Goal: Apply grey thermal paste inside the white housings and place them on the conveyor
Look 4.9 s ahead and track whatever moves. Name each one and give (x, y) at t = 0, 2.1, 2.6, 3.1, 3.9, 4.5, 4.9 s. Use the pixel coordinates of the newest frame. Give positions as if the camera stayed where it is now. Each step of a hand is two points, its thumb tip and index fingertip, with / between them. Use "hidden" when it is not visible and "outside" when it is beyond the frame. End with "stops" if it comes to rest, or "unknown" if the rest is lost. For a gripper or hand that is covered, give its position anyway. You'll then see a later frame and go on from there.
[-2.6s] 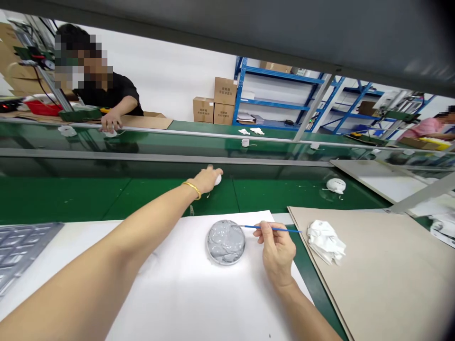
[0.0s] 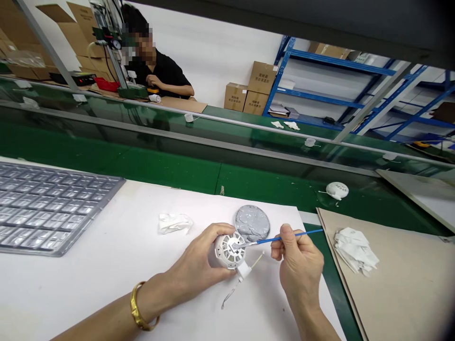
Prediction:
thin blue brush: (279, 238) (299, 221) (301, 227) (302, 228) (298, 226) stops
round white housing: (230, 250) hidden (105, 167) (105, 167) hidden hidden hidden
round white housing: (338, 190) (338, 190) (308, 178) (262, 161) (228, 262) (224, 254) (221, 252)
right hand: (284, 225)/(280, 241) (306, 218)/(296, 218) (302, 223)/(292, 224) (297, 224)/(290, 223) (293, 223)/(286, 223) (296, 219)/(290, 221) (300, 217)/(297, 223)

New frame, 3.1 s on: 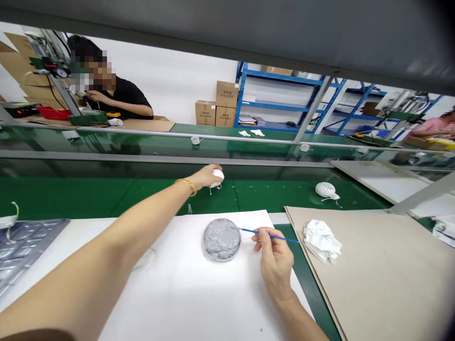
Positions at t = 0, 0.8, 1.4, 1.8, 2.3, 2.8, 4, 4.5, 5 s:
thin blue brush: (269, 235) (265, 234) (265, 232) (265, 232) (258, 235) (234, 257) (252, 247) (257, 239) (262, 233)
round white housing: (217, 176) (182, 299) (180, 290) (180, 288) (182, 278) (181, 279) (159, 280) outside outside
left hand: (224, 176)/(224, 170) (184, 328)/(198, 277) (181, 310)/(195, 264) (174, 307)/(195, 266) (186, 295)/(189, 256) (193, 300)/(191, 258) (173, 298)/(167, 252) outside unknown
right hand: (263, 231)/(259, 232) (259, 232)/(255, 233) (260, 227)/(259, 229) (265, 224)/(265, 230) (260, 229)/(261, 235) (235, 245)/(237, 259) (247, 243)/(250, 250) unknown

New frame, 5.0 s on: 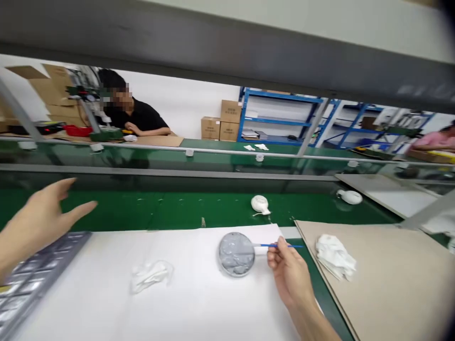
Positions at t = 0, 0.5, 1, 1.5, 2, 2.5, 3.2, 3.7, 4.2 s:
thin blue brush: (277, 246) (285, 249) (281, 246) (279, 246) (278, 245) (277, 244) (275, 243) (271, 246) (254, 269)
round white housing: (25, 247) (43, 237) (43, 237) (43, 237) (43, 237) hidden hidden hidden hidden
round white housing: (260, 204) (240, 202) (220, 200) (207, 285) (203, 290) (202, 292) (205, 288) (203, 290) (201, 292)
right hand: (279, 238)/(277, 245) (280, 243)/(276, 246) (275, 243)/(271, 242) (274, 242)/(270, 242) (274, 240)/(271, 242) (274, 239)/(272, 241) (276, 237)/(275, 240) (275, 238)/(273, 245) (255, 258)/(256, 269)

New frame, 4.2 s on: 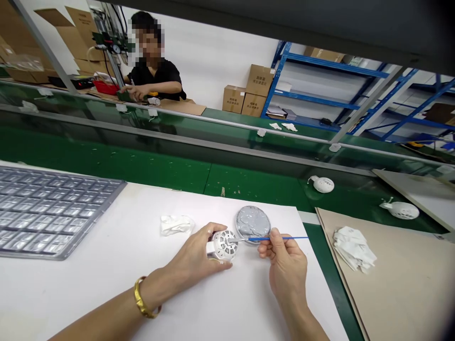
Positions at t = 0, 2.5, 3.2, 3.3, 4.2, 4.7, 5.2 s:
thin blue brush: (270, 239) (301, 225) (305, 227) (303, 226) (296, 224) (295, 226) (280, 243)
round white housing: (225, 245) hidden (106, 172) (106, 172) hidden hidden hidden
round white housing: (323, 185) (323, 185) (279, 173) (270, 170) (229, 245) (231, 253) (228, 253)
left hand: (228, 262)/(227, 232) (210, 159)/(209, 137) (276, 179)/(277, 173) (268, 174)/(269, 168) (226, 260)/(221, 230) (227, 272)/(231, 237) (230, 272)/(231, 236)
right hand: (274, 230)/(271, 239) (308, 219)/(302, 226) (303, 220)/(297, 224) (299, 220)/(293, 222) (294, 217)/(289, 221) (299, 218)/(292, 223) (286, 235)/(279, 241)

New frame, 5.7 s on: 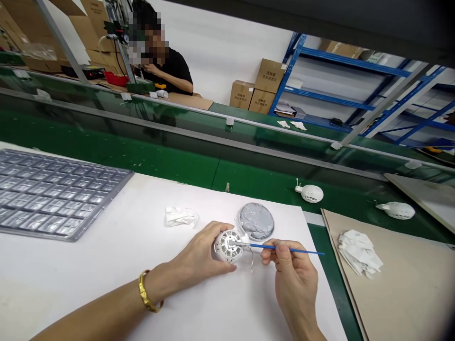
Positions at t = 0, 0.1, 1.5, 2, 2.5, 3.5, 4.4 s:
thin blue brush: (279, 248) (280, 249) hidden (308, 224) (304, 220) (304, 220) (291, 228)
round white housing: (229, 246) (229, 247) (62, 160) (96, 153) (96, 153) (96, 153) hidden
round white housing: (312, 193) (312, 193) (312, 193) (312, 193) (286, 187) (254, 179) (230, 241)
left hand: (232, 268)/(234, 230) (231, 268)/(234, 231) (81, 159)/(62, 156) (212, 169)/(212, 151) unknown

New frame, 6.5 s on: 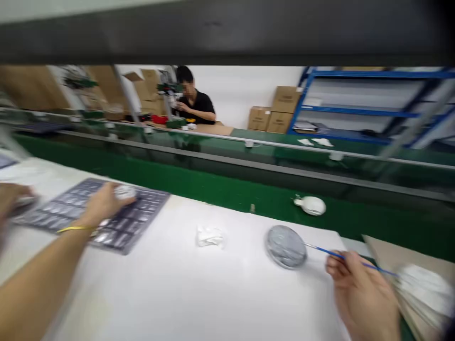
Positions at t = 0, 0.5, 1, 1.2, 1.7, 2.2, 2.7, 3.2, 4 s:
thin blue brush: (348, 260) (349, 249) (344, 247) (341, 247) (342, 247) (339, 248) (340, 247) (343, 250) (320, 258)
round white housing: (124, 193) (148, 190) hidden hidden hidden hidden hidden hidden hidden
round white housing: (313, 206) (313, 206) (285, 190) (277, 185) (262, 176) (253, 224) (270, 253) (279, 256) (279, 261)
right hand: (348, 255)/(344, 258) (345, 242)/(340, 245) (335, 240)/(331, 244) (336, 240)/(332, 245) (348, 238)/(341, 246) (340, 238)/(334, 247) (338, 240)/(333, 244) (347, 240)/(338, 250) (335, 248)/(324, 259)

